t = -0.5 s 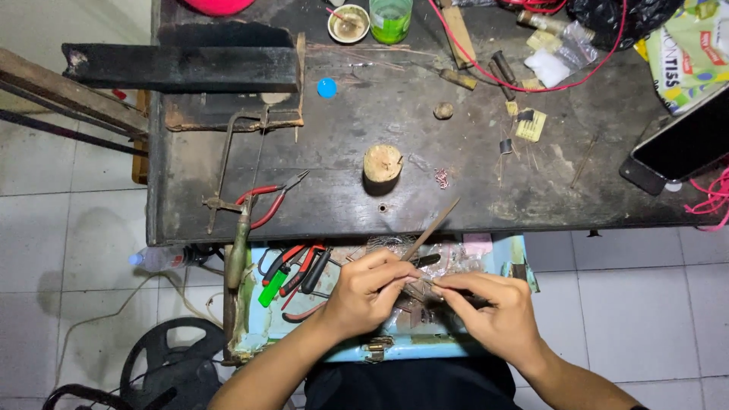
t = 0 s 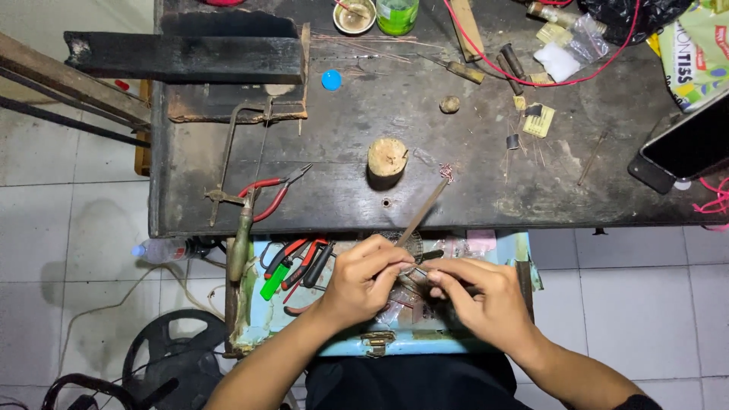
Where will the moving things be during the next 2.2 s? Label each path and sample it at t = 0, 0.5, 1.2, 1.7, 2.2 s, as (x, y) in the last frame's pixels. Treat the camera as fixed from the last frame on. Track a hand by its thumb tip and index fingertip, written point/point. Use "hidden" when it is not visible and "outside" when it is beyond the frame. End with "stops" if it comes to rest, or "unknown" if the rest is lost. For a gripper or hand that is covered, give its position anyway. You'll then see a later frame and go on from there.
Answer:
left hand: (401, 261)/(411, 258) (403, 260)/(412, 259) (412, 269)/(413, 252) (408, 269)/(416, 270) (416, 272)/(421, 271)
right hand: (435, 273)/(426, 269) (433, 273)/(429, 270) (437, 272)/(433, 272) (434, 278)/(430, 288) (438, 283)/(436, 290)

